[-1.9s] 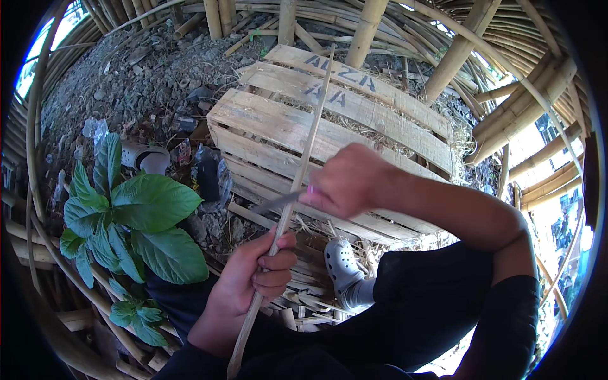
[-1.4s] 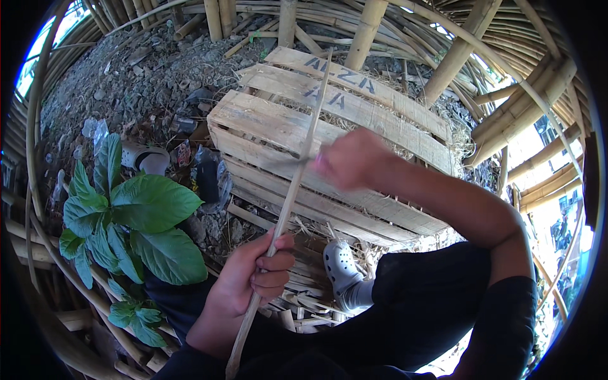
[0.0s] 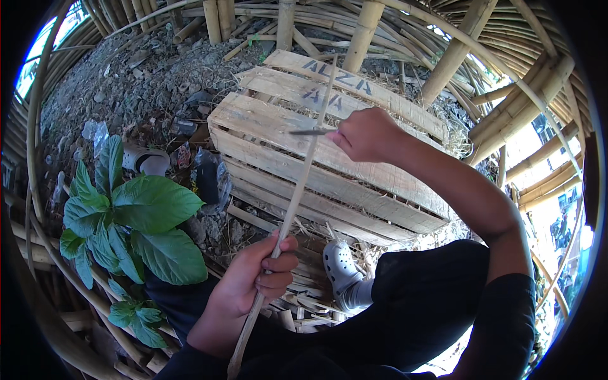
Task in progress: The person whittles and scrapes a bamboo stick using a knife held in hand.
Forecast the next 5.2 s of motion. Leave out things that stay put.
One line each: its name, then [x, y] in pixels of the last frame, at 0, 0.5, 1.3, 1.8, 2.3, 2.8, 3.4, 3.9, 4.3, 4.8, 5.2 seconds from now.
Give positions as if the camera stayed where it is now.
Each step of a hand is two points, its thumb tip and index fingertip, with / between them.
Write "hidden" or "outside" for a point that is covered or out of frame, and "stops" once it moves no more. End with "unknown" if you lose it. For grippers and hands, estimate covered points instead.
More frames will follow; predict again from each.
long thin bamboo stick: [295, 201] [295, 202] [295, 203] [295, 204] [292, 202] [296, 198] [295, 192] [279, 171] [230, 156] [248, 166] [261, 171]
knife with pink handle: [325, 132] [318, 149] [314, 154] [315, 140] [321, 156] [318, 153] [310, 153] [302, 150] [325, 100] [320, 116] [275, 184]
right hand: [331, 138]/[357, 144] [321, 150]/[348, 155] [319, 154]/[340, 151] [313, 156]/[336, 153] [325, 152]/[343, 150] [324, 152]/[344, 154] [310, 155]/[329, 155] [302, 155]/[328, 157] [330, 98]/[335, 102] [328, 118]/[335, 123] [281, 193]/[293, 183]

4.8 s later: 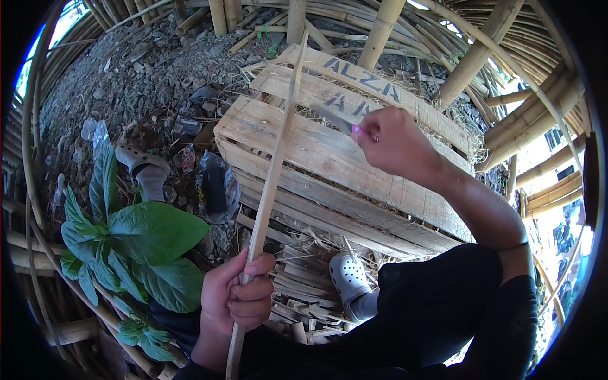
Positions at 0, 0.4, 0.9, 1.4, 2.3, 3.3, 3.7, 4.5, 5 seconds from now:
long thin bamboo stick: [270, 190] [284, 194] [294, 204] [296, 208] [299, 211] [305, 213] [308, 214] [300, 213] [301, 212]
knife with pink handle: [351, 129] [300, 210] [302, 189] [304, 191] [326, 163] [330, 146] [340, 129] [339, 125] [342, 116]
left hand: [246, 249]/[245, 271] [263, 248]/[263, 269] [274, 256]/[273, 276] [275, 256]/[272, 276] [276, 258]/[273, 279] [279, 261]/[277, 282] [286, 260]/[281, 280] [280, 255]/[276, 276] [280, 256]/[277, 277]
right hand: [362, 132]/[367, 138] [307, 221]/[320, 208] [306, 193]/[323, 183] [315, 196]/[324, 184] [330, 167]/[345, 158] [335, 149]/[349, 144] [345, 134]/[356, 130] [340, 142]/[352, 135] [343, 125]/[354, 121]

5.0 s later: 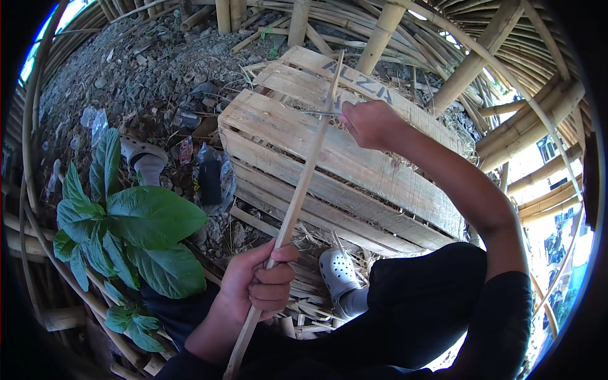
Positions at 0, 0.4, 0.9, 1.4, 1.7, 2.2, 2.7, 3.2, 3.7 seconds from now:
long thin bamboo stick: [298, 198] [300, 199] [303, 198] [306, 197] [299, 194] [268, 189] [245, 182] [257, 186] hidden
knife with pink handle: [339, 115] [332, 120] [342, 106] [353, 96] [361, 86] [344, 114] [347, 151] [349, 167] [356, 136]
left hand: [276, 240]/[273, 259] [276, 242]/[272, 260] [281, 242]/[276, 260] [283, 241]/[279, 258] [276, 242]/[272, 258] [251, 232]/[247, 246] [228, 227]/[224, 243] [240, 230]/[236, 246] unknown
right hand: [340, 123]/[349, 120] [339, 120]/[349, 118] [344, 109]/[354, 105] [361, 101]/[366, 96] [360, 92]/[370, 93] [347, 121]/[354, 132] [357, 155]/[357, 148] [356, 167]/[356, 161] [366, 141]/[371, 141]

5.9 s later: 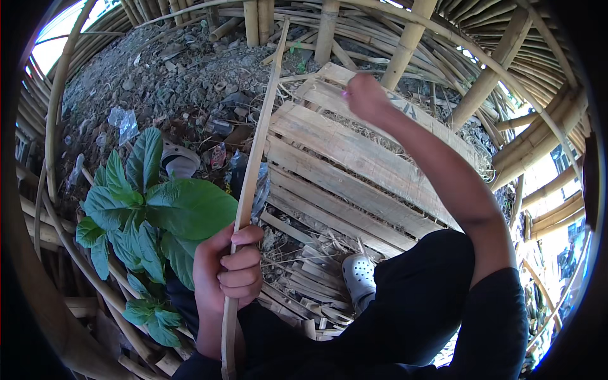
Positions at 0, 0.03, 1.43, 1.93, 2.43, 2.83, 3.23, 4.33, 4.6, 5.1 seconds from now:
long thin bamboo stick: [250, 180] [251, 180] [267, 176] [284, 177] [303, 180] [313, 186] [334, 192] [363, 193] [346, 195] [343, 195]
knife with pink handle: [345, 94] [350, 90] [363, 89] [406, 107] [416, 118] [414, 150] [410, 123] [378, 126] [372, 119] [332, 221]
left hand: [237, 225]/[235, 240] [236, 225]/[235, 241] [250, 224]/[247, 237] [265, 225]/[262, 237] [281, 227]/[279, 240] [290, 231]/[287, 246] [309, 235]/[308, 250] [326, 242]/[337, 260] [318, 238]/[326, 252] [317, 235]/[326, 247]
right hand: [341, 100]/[349, 100] [350, 92]/[358, 94] [364, 89]/[369, 86] [405, 105]/[411, 104] [417, 120]/[418, 117] [419, 150]/[420, 147] [414, 129]/[415, 132] [388, 124]/[378, 120] [379, 129]/[375, 126] [342, 223]/[360, 230]

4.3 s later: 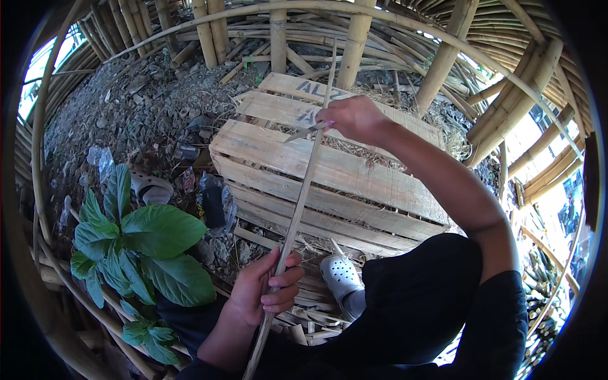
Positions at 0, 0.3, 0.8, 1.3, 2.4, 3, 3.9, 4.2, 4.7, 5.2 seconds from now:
long thin bamboo stick: [303, 195] [287, 200] [283, 200] [290, 201] hidden [278, 213] [277, 196] stops
knife with pink handle: [321, 125] [311, 119] [278, 226] [294, 221] [301, 146] [318, 140] [293, 171] [297, 155] [296, 172] [312, 127]
left hand: [275, 247]/[285, 264] [268, 244]/[275, 257] [265, 241]/[273, 253] [276, 242]/[285, 254] unknown
right hand: [331, 121]/[320, 119] [319, 128]/[316, 126] [286, 227]/[310, 231] [298, 212]/[324, 221] [299, 146]/[318, 154] [314, 138]/[332, 147] [297, 167]/[317, 174] [299, 161]/[321, 169] [304, 153]/[321, 159] [311, 133]/[327, 142]

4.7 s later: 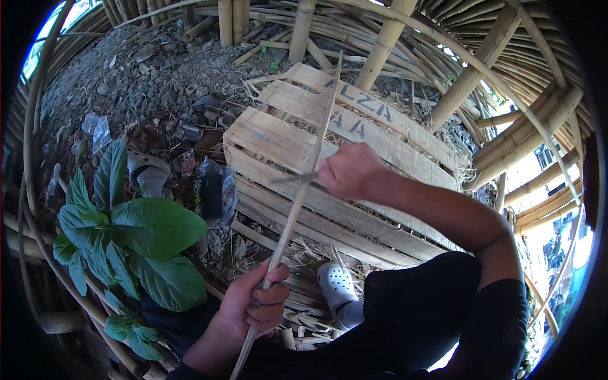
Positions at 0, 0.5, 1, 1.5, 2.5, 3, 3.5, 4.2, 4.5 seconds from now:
long thin bamboo stick: [296, 206] [301, 206] [300, 212] [298, 214] [304, 209] [308, 211] [306, 212] [303, 215] [305, 209]
knife with pink handle: [315, 175] [341, 130] [308, 203] [310, 186] [331, 158] [330, 160] [336, 153] [338, 163] [335, 149]
left hand: [267, 260]/[267, 278] [271, 260]/[271, 278] [272, 264]/[277, 282] [272, 260]/[277, 277] [272, 261]/[277, 280] [277, 263]/[284, 282] unknown
right hand: [328, 157]/[344, 165] [339, 136]/[353, 148] [322, 179]/[342, 188] [323, 175]/[344, 187] [330, 157]/[345, 167] [330, 171]/[347, 179] [336, 164]/[356, 173] [346, 150]/[360, 159] [340, 153]/[355, 163]

